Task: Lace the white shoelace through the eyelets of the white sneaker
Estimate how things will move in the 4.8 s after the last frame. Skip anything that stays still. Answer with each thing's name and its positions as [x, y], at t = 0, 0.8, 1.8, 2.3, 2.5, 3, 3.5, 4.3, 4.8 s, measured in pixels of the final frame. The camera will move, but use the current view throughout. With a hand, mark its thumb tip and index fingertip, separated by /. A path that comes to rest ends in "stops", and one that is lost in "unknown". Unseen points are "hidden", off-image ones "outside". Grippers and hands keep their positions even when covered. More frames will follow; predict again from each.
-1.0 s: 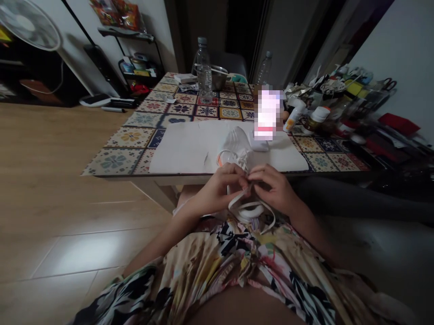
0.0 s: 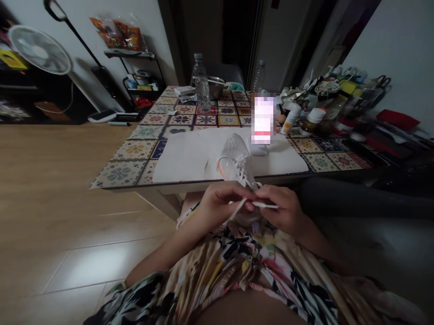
white shoelace: [248, 197] [248, 196] [244, 184] [245, 187] [245, 185] [246, 182] stops
left hand: [256, 207]/[256, 200] [253, 205]/[255, 203] [194, 157]/[189, 168] [231, 191]/[227, 193] [229, 192]/[226, 196] [239, 183]/[237, 184] [249, 186]/[247, 175] [248, 185]/[246, 181] [249, 182]/[247, 181]
right hand: [255, 204]/[251, 205] [257, 205]/[251, 206] [306, 164]/[303, 171] [256, 190]/[261, 191] [258, 194]/[260, 192] [263, 181]/[259, 182] [248, 184]/[250, 182] stops

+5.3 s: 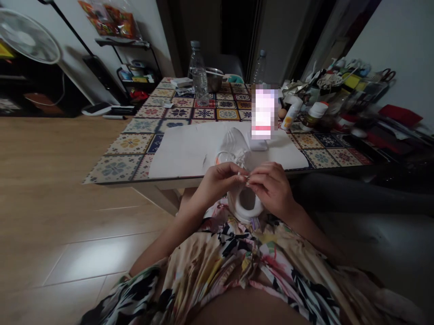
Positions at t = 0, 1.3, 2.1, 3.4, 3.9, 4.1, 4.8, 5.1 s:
white shoelace: [245, 177] [246, 189] [243, 181] [252, 193] [252, 194] [251, 189] [247, 189] [249, 179]
left hand: [246, 178]/[243, 177] [245, 190]/[242, 183] [222, 196]/[222, 203] [248, 222]/[250, 203] [255, 205]/[251, 205] [254, 207]/[255, 210] [251, 196]/[248, 193] [222, 162]/[221, 170]
right hand: [249, 183]/[247, 186] [287, 222]/[277, 228] [277, 178]/[272, 183] [261, 201]/[261, 199] [257, 199]/[253, 205] [255, 193]/[260, 194] [254, 202]/[245, 202] [287, 178]/[282, 181]

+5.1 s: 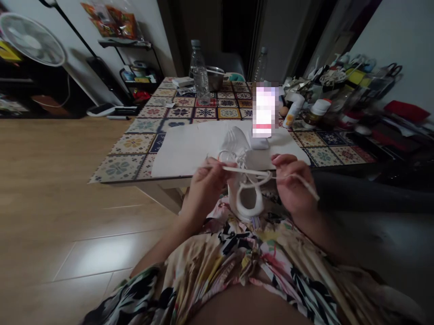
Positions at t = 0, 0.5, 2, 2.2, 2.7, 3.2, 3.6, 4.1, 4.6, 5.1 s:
white shoelace: [250, 177] [245, 181] [247, 176] [248, 176] [247, 174] [248, 178] [246, 179] [243, 184] [245, 186] [249, 192]
left hand: [223, 160]/[222, 169] [194, 152]/[191, 163] [250, 179]/[247, 165] [249, 178]/[246, 177] [246, 178]/[246, 177] [246, 177]/[247, 175] [244, 174]/[243, 175] [242, 165]/[237, 164] [243, 186]/[243, 179] [248, 190]/[249, 189]
right hand: [288, 176]/[283, 179] [292, 180]/[290, 185] [249, 177]/[250, 177] [247, 181]/[250, 178] [250, 178]/[246, 175] [249, 182]/[250, 179] [250, 185]/[248, 188] [249, 201]/[253, 202] [250, 192]/[249, 196] [255, 185]/[249, 183]

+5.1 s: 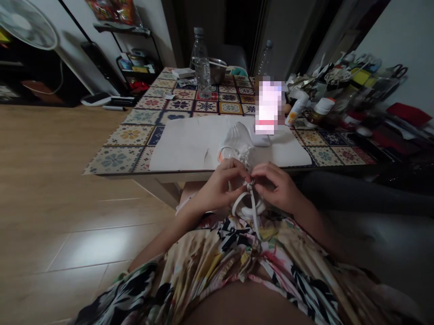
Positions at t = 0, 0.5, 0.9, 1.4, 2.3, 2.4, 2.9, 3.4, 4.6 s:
white shoelace: [250, 190] [244, 189] [250, 178] [256, 194] [257, 185] [257, 185] [257, 184] [252, 186] [246, 179]
left hand: [248, 187]/[250, 186] [236, 196]/[232, 203] [188, 207]/[192, 213] [256, 198]/[254, 201] [257, 210]/[268, 213] [258, 212]/[267, 214] [253, 200]/[256, 206] [254, 197]/[245, 198] [228, 182]/[230, 184]
right hand: [256, 183]/[250, 181] [262, 192]/[260, 196] [352, 167]/[341, 175] [257, 204]/[253, 201] [260, 190]/[274, 183] [259, 190]/[274, 183] [267, 192]/[270, 187] [257, 199]/[257, 203] [261, 184]/[262, 187]

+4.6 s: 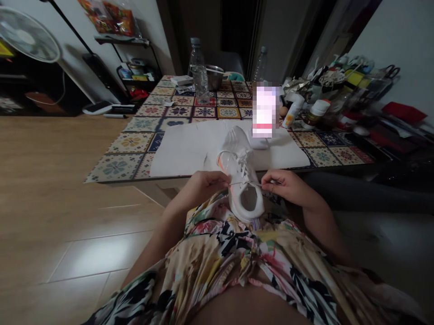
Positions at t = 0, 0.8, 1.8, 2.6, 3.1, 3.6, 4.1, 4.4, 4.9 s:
white shoelace: [245, 182] [248, 174] [247, 174] [246, 177] [243, 180] [245, 184] [249, 192] [248, 184] [247, 179]
left hand: [227, 185]/[230, 187] [245, 176]/[244, 178] [246, 177]/[245, 176] [246, 176]/[243, 181] [238, 162]/[236, 170] [241, 178]/[240, 179] [245, 191]/[246, 185] [244, 187]/[245, 186] [249, 184]/[245, 185]
right hand: [260, 187]/[262, 189] [256, 173]/[254, 171] [247, 179]/[246, 174] [251, 183]/[247, 185] [250, 195]/[251, 199] [251, 189]/[252, 194] [255, 184]/[248, 183] [253, 184]/[252, 187] [257, 178]/[254, 181]

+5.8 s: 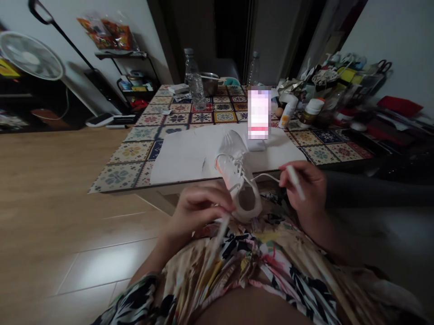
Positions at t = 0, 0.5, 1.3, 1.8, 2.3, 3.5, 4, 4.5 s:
white shoelace: [244, 181] [249, 194] [247, 191] [247, 186] [241, 177] [243, 183] [243, 181] [244, 178]
left hand: [231, 211]/[231, 212] [250, 201]/[248, 203] [240, 191]/[240, 193] [236, 182]/[234, 185] [182, 156]/[179, 165] [229, 184]/[224, 191] [225, 203]/[227, 204] [230, 191]/[230, 196]
right hand: [287, 169]/[284, 172] [252, 206]/[246, 201] [256, 202]/[256, 204] [260, 189]/[263, 195] [299, 164]/[301, 171] [265, 189]/[266, 190] [277, 185]/[274, 187] [254, 176]/[250, 172]

